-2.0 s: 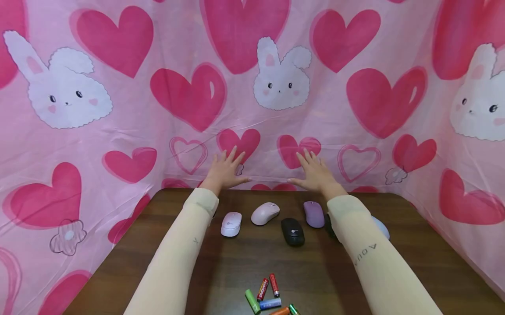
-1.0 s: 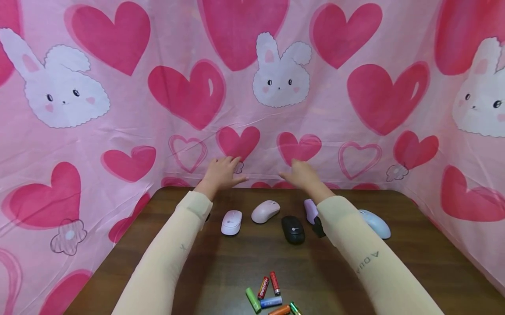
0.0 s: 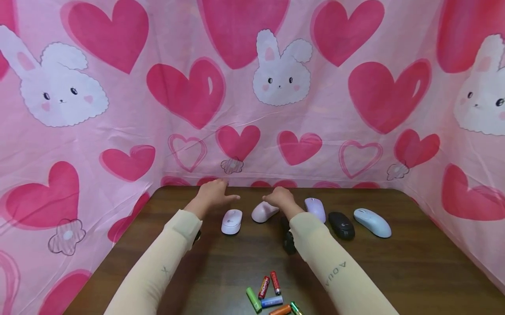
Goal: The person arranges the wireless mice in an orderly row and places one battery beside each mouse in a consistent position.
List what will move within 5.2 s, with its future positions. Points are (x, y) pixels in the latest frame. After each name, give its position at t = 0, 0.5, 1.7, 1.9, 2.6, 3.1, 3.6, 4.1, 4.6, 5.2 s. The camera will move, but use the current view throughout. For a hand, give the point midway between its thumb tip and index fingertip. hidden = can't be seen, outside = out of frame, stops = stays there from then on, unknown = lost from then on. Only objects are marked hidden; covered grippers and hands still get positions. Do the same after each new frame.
white wireless mouse: (231, 221) (231, 221) (232, 220) (233, 221) (230, 220) (220, 212) (201, 211) (186, 210) (181, 211) (179, 213)
left hand: (232, 196) (229, 212) (233, 221) (233, 222) (231, 220) (220, 213) (200, 211) (185, 211) (179, 212) (177, 214)
right hand: (268, 200) (263, 205) (259, 209) (259, 210) (259, 212) (259, 212) (259, 212) (259, 212) (259, 212) (251, 209)

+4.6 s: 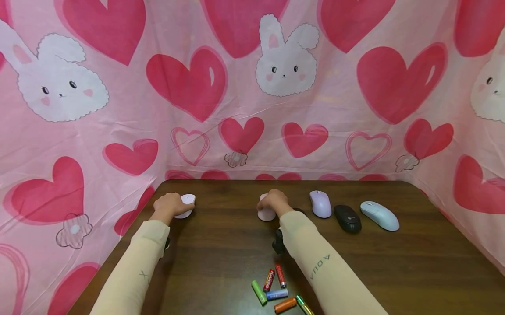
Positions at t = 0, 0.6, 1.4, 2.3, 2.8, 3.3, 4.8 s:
pale pink wireless mouse: (267, 207) (259, 205) (235, 203) (217, 208) stops
right hand: (263, 206) (256, 203) (231, 201) (213, 208) (215, 207) (214, 206) (232, 194)

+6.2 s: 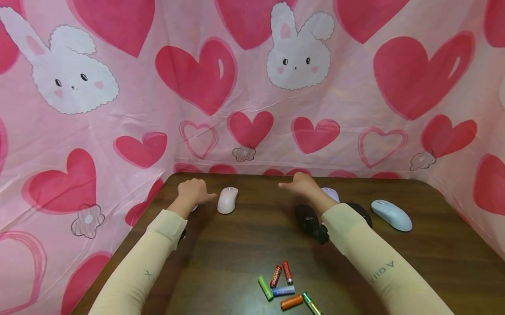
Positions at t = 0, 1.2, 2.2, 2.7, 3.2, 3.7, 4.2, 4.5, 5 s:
left hand: (207, 196) (244, 204) (283, 215) (300, 222) (308, 220) (311, 218) stops
right hand: (286, 188) (320, 187) (334, 197) (333, 198) stops

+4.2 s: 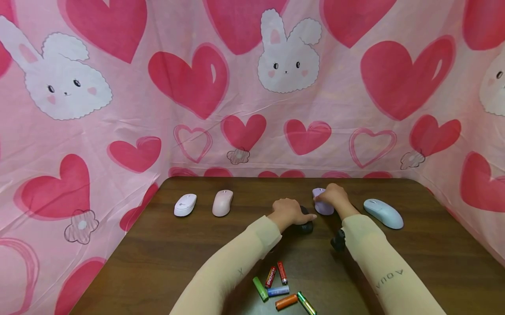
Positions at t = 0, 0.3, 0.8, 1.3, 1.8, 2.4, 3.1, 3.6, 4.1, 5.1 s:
black mouse with white logo: (303, 220) (303, 220) (302, 220) (299, 220) (286, 214) (267, 209) (254, 207) stops
lavender wireless mouse: (323, 201) (323, 201) (323, 201) (324, 201) (323, 201) (323, 202) (322, 202) (321, 202) (313, 202) (297, 207)
left hand: (305, 217) (306, 216) (306, 217) (304, 216) (291, 211) (271, 207) (259, 204) stops
right hand: (323, 199) (323, 200) (323, 200) (323, 200) (323, 200) (323, 200) (322, 200) (321, 200) (313, 200) (295, 205)

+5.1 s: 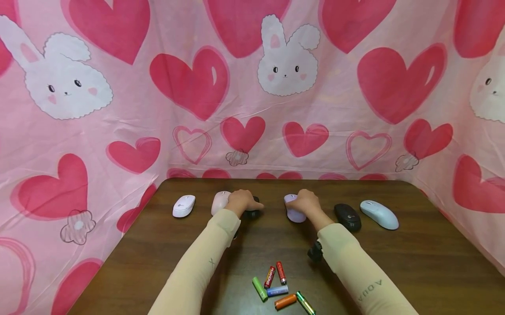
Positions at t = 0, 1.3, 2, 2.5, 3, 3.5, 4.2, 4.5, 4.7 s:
lavender wireless mouse: (295, 207) (288, 208) (288, 208) (287, 208) stops
right hand: (294, 206) (284, 206) (284, 205) (285, 204) (287, 204) (296, 204) (313, 199) (323, 199) (330, 200)

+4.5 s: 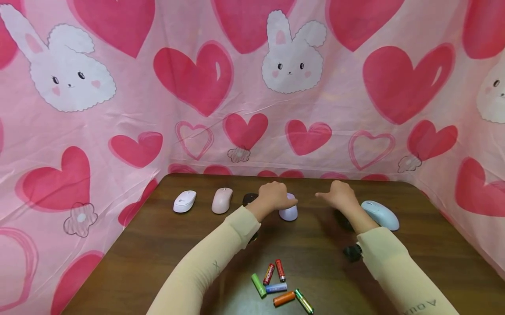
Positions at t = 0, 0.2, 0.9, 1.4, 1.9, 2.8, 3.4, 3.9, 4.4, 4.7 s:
black oval wireless mouse: (345, 219) (345, 219) (345, 219) (345, 219) (345, 219) (350, 217) (347, 215) (343, 213) (333, 209) (327, 209)
left hand: (291, 201) (299, 205) (319, 210) (330, 213) (340, 210) (358, 221) (354, 220) (350, 220) (340, 215) (333, 213)
right hand: (324, 198) (331, 199) (364, 198) (379, 209) (383, 213) stops

